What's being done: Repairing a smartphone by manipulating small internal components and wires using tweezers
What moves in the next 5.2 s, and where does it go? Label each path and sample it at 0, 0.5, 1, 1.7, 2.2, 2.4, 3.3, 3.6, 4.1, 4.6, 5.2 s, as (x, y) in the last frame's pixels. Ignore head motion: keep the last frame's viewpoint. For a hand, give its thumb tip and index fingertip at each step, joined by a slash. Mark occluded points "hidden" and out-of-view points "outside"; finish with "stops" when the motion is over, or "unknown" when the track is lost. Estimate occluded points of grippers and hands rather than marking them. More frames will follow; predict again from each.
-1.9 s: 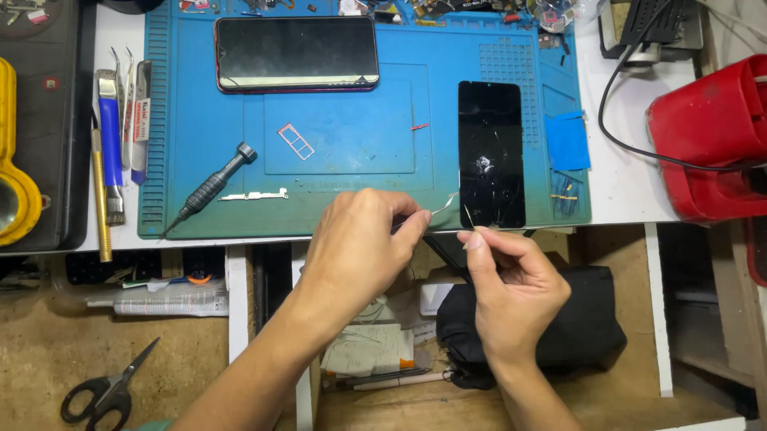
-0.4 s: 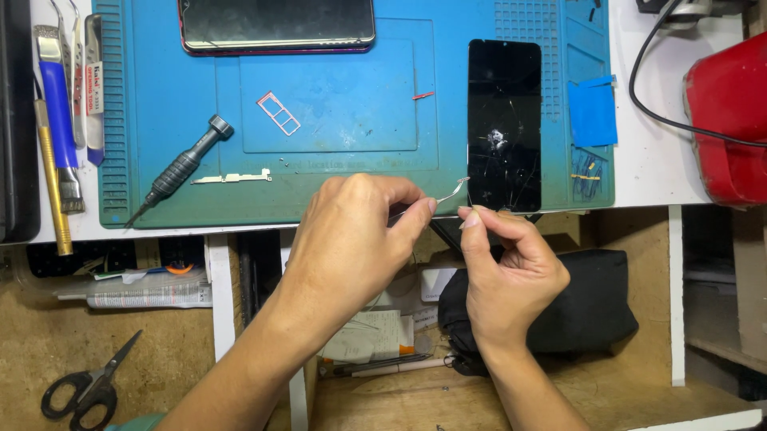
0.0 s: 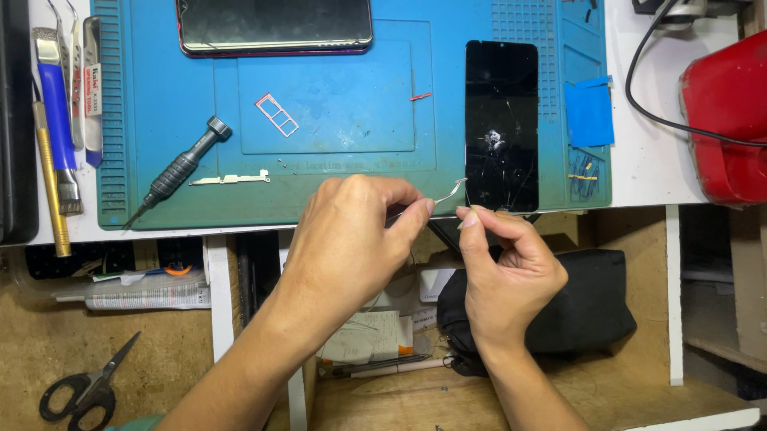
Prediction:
thin metal pin: (467, 200) (467, 200) (466, 200) (466, 200) (465, 199) (465, 199) (506, 195) (525, 188) (526, 186) (525, 183) (504, 199)
right hand: (471, 215)/(474, 214) (470, 215)/(475, 213) (470, 215)/(473, 214) (470, 215)/(473, 214) (468, 215)/(474, 213) (469, 215)/(473, 214) (511, 212)/(514, 211) (533, 205)/(534, 200) (536, 200)/(531, 198) (536, 199)/(532, 197) (507, 218)/(513, 215)

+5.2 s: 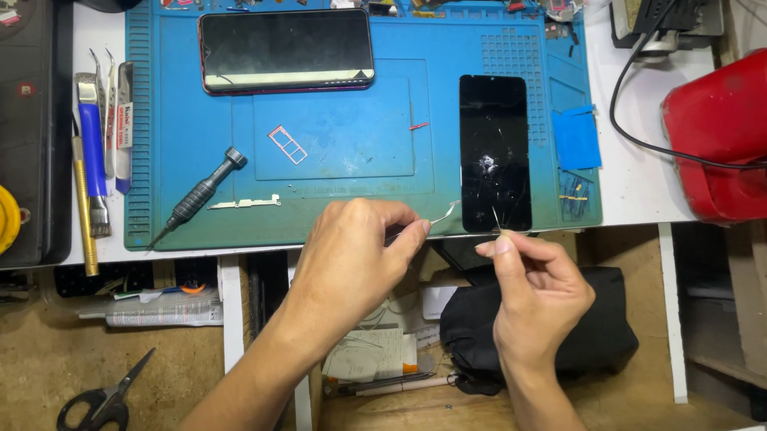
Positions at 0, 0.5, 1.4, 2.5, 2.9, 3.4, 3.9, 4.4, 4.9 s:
curved metal tweezers: (421, 226) (419, 225) (420, 225) (421, 225) (421, 225) (420, 225) (409, 232) (389, 276) (324, 310)
thin metal pin: (497, 220) (465, 218) (464, 218) (465, 219) (464, 218) (464, 218) (528, 213) (569, 202) (499, 198)
tiny metal phone component: (455, 202) (455, 199) (456, 201) (457, 201) (457, 200) (456, 200) (448, 207) (434, 250) (365, 281)
left hand: (423, 224)/(418, 242) (424, 223)/(421, 241) (424, 222)/(423, 243) (425, 223)/(424, 241) (425, 222)/(423, 241) (424, 222)/(424, 242) (412, 231)/(414, 251) (388, 279)/(393, 297) (326, 315)/(336, 316)
right hand: (500, 239)/(506, 236) (469, 236)/(473, 237) (467, 234)/(472, 235) (467, 234)/(472, 235) (467, 234)/(472, 235) (468, 235)/(472, 236) (530, 229)/(536, 226) (570, 213)/(577, 204) (518, 211)/(512, 205)

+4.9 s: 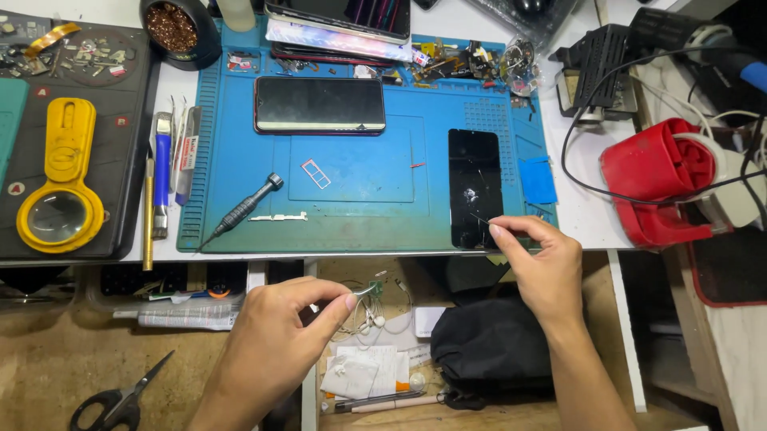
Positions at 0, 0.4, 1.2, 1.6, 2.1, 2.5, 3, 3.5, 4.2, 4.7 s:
thin metal pin: (482, 219) (454, 229) (486, 232) (520, 224) (497, 232) (498, 230) (501, 232) stops
tiny metal phone component: (381, 274) (377, 277) (371, 280) (373, 279) (373, 276) (374, 275) (375, 272) (387, 274) (395, 275) (397, 275)
right hand: (497, 228)/(492, 225) (454, 240)/(449, 239) (501, 239)/(501, 232) (529, 229)/(527, 225) (514, 237)/(509, 231) (515, 236)/(510, 229) (505, 245)/(497, 230) (398, 282)/(392, 266) (403, 278)/(398, 270) (404, 277)/(398, 268)

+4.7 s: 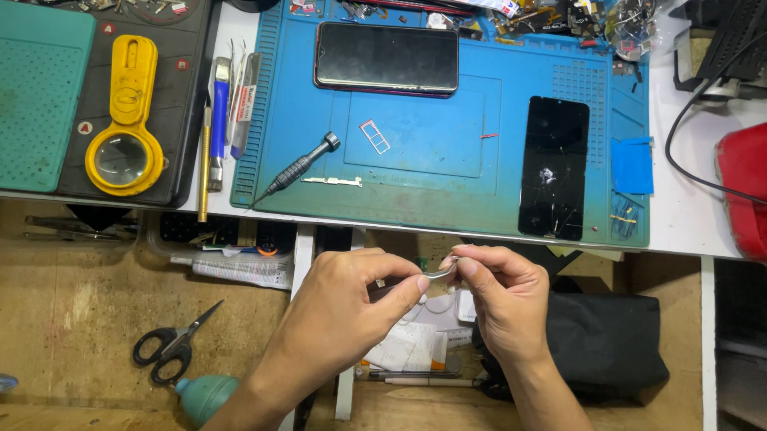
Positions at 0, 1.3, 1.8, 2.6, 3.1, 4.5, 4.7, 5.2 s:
curved metal tweezers: (419, 278) (334, 197) (320, 179) (351, 202) stops
tiny metal phone component: (457, 261) (473, 265) (477, 263) (474, 265) (467, 268) (467, 274) stops
left hand: (422, 281)/(424, 289) (358, 205)/(355, 181) (334, 190)/(336, 169) (404, 220)/(407, 201) (473, 273)/(469, 280) (466, 267)/(461, 276) stops
right hand: (463, 263)/(457, 252) (481, 270)/(476, 257) (486, 269)/(480, 257) (484, 276)/(480, 260) (471, 285)/(469, 268) (474, 284)/(465, 281) stops

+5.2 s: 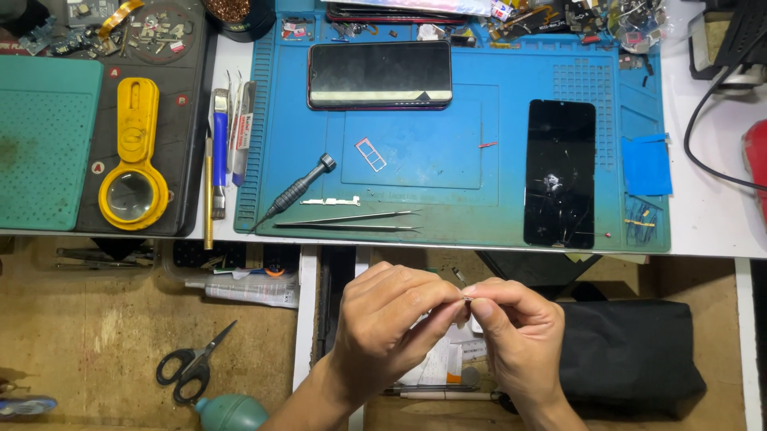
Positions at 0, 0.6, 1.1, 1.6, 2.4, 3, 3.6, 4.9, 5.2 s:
thin metal pin: (594, 233) (594, 233) (594, 233) (594, 233) (607, 215) (590, 220) (590, 219) (558, 223) (558, 221)
tiny metal phone component: (466, 298) (475, 298) (452, 282) (445, 287) (471, 283) (542, 209) (551, 205) stops
left hand: (461, 297)/(456, 301) (475, 302)/(467, 307) (444, 284)/(440, 286) (436, 286)/(432, 288) (462, 283)/(459, 288) (530, 206)/(525, 216) (537, 202)/(537, 209) (548, 202)/(541, 207) (546, 202)/(541, 208)
right hand: (476, 305)/(469, 296) (482, 301)/(476, 295) (646, 241)/(640, 229) (613, 239)/(615, 231) (630, 225)/(616, 216) (610, 231)/(606, 229) (605, 232)/(602, 233) (571, 232)/(568, 232) (570, 230)/(568, 232)

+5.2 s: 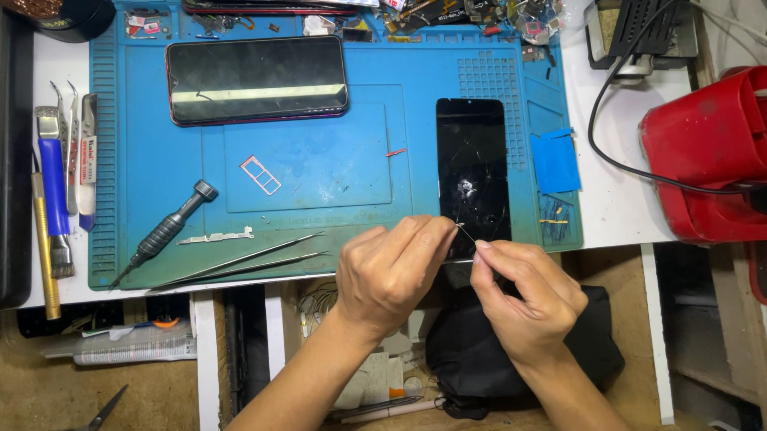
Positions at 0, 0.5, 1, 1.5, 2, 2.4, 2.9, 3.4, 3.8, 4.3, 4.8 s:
thin metal pin: (469, 236) (475, 235) (473, 243) (473, 244) (474, 243) (473, 243) (472, 243) (506, 230) (513, 231) (504, 227) (502, 227)
right hand: (482, 243)/(480, 248) (491, 245)/(490, 249) (483, 253)/(488, 256) (486, 251)/(489, 256) (486, 250)/(490, 255) (486, 249)/(488, 254) (486, 249)/(487, 254) (521, 241)/(521, 247) (529, 241)/(525, 242) (520, 240)/(516, 242) (520, 239)/(514, 245)

